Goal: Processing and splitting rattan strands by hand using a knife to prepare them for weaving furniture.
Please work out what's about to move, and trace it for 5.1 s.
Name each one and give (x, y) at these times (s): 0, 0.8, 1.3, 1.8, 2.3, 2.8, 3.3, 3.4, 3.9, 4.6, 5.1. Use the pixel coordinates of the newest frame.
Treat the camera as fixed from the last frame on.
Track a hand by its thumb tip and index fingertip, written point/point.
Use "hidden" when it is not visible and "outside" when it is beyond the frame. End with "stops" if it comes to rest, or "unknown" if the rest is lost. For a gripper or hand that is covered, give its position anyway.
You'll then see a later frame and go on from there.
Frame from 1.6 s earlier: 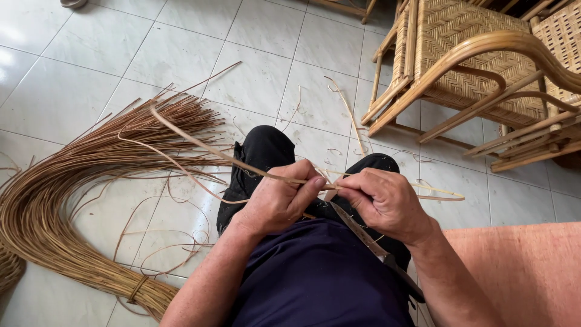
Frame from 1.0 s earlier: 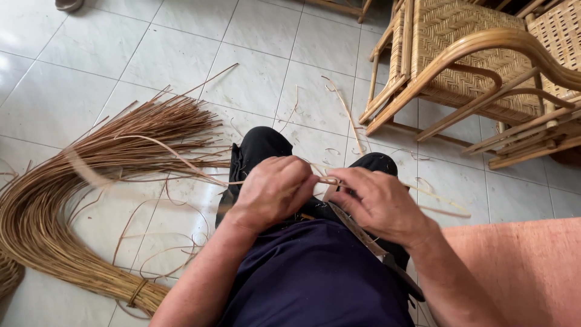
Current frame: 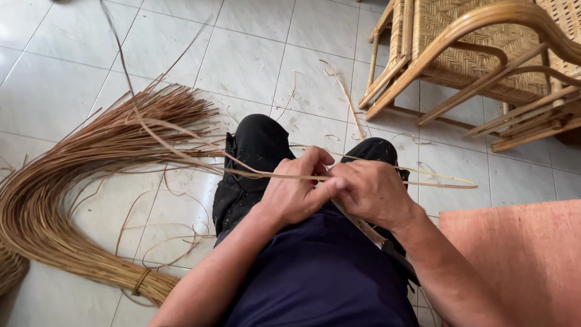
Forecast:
long pale rattan strand: (309, 178) (311, 180) (319, 172) (323, 164) (328, 158) (340, 180) (325, 182) (325, 179) (344, 181) (313, 162) (331, 177)
knife with black handle: (374, 238) (374, 238) (374, 238) (374, 238) (382, 230) (365, 190) (338, 170) (336, 171) (337, 180) (358, 208) (370, 215)
left hand: (342, 186)/(329, 163) (302, 180)/(291, 185) (309, 175)/(315, 174) (319, 170)/(319, 169) (322, 166)/(322, 171) (331, 188)/(333, 186) (338, 193)/(335, 196) (343, 191)/(341, 193) (337, 190)/(333, 194) (307, 171)/(308, 170) (315, 183)/(318, 181)
right hand: (333, 180)/(337, 180) (333, 181)/(327, 181) (336, 170)/(329, 171) (367, 196)/(362, 181) (389, 263)/(387, 232) (367, 224)/(378, 177) (348, 207)/(340, 171) (349, 208)/(343, 169) (350, 215)/(360, 166) (370, 238)/(376, 193) (336, 218)/(327, 201)

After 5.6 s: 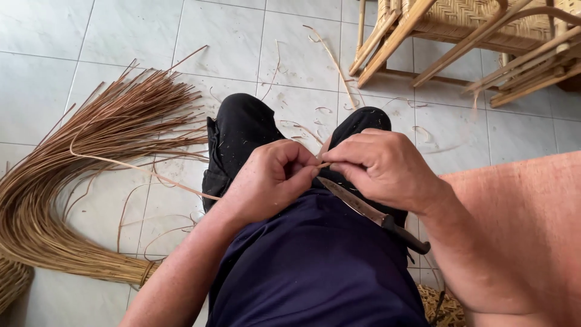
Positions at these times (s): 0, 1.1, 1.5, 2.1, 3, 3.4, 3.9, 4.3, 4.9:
long pale rattan strand: (321, 165) (329, 190) (323, 177) (323, 169) (325, 176) (329, 180) (326, 177) (312, 173) (329, 172)
knife with black handle: (374, 215) (374, 215) (374, 215) (374, 215) (374, 215) (374, 215) (374, 215) (371, 210) (337, 194)
left hand: (313, 178)/(312, 176) (322, 198)/(320, 200) (315, 191)/(314, 189) (324, 180)/(318, 179) (323, 185)/(321, 184) (326, 190)/(323, 187) (327, 193)/(327, 189) (306, 181)/(309, 181) (319, 182)/(313, 184)
right hand: (332, 164)/(327, 164) (338, 190)/(339, 193) (323, 177)/(333, 154) (328, 168)/(340, 181) (332, 175)/(332, 187) (335, 176)/(336, 187) (334, 172)/(333, 189) (390, 232)/(386, 209) (367, 223)/(344, 190)

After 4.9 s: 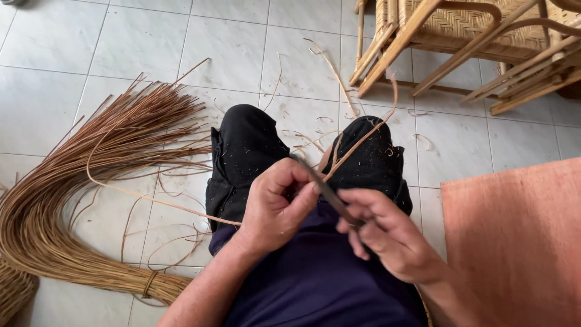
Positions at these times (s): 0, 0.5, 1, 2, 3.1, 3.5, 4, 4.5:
long pale rattan strand: (327, 178) (335, 183) (332, 182) (301, 166) (332, 183) (330, 186) (323, 185) (328, 200)
knife with black handle: (334, 200) (319, 173) (315, 176) (362, 222) stops
left hand: (316, 188)/(311, 190) (326, 194)/(320, 195) (322, 193)/(325, 192) (292, 175)/(294, 173) (328, 192)/(326, 189) (329, 197)/(326, 195) (332, 204)/(327, 201) (322, 211)/(320, 207)
right hand: (364, 228)/(342, 196) (339, 213)/(325, 169) (339, 213)/(327, 165) (377, 241)/(374, 222) (337, 184)/(338, 190) (337, 188)/(339, 199) (339, 194)/(341, 204) (338, 201)/(332, 209)

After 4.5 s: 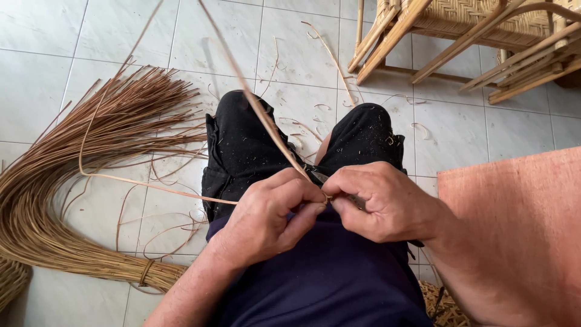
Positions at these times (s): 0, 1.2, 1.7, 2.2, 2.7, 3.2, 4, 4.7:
long pale rattan strand: (327, 197) (303, 192) (288, 185) (231, 160) (275, 165) (306, 176) (329, 189) (297, 224)
knife with black handle: (359, 203) (359, 203) (359, 203) (359, 203) (365, 213) (412, 209) (307, 198) (282, 191)
left hand: (321, 209)/(319, 205) (280, 201)/(273, 206) (271, 198)/(262, 202) (220, 171)/(218, 169) (264, 176)/(265, 173) (300, 189)/(297, 187) (320, 200)/(320, 200) (315, 207)/(310, 198)
right hand: (338, 198)/(332, 207) (360, 185)/(358, 195) (379, 153)/(378, 163) outside (380, 230)/(378, 209) (411, 220)/(397, 192) (331, 217)/(316, 174) (319, 210)/(298, 182)

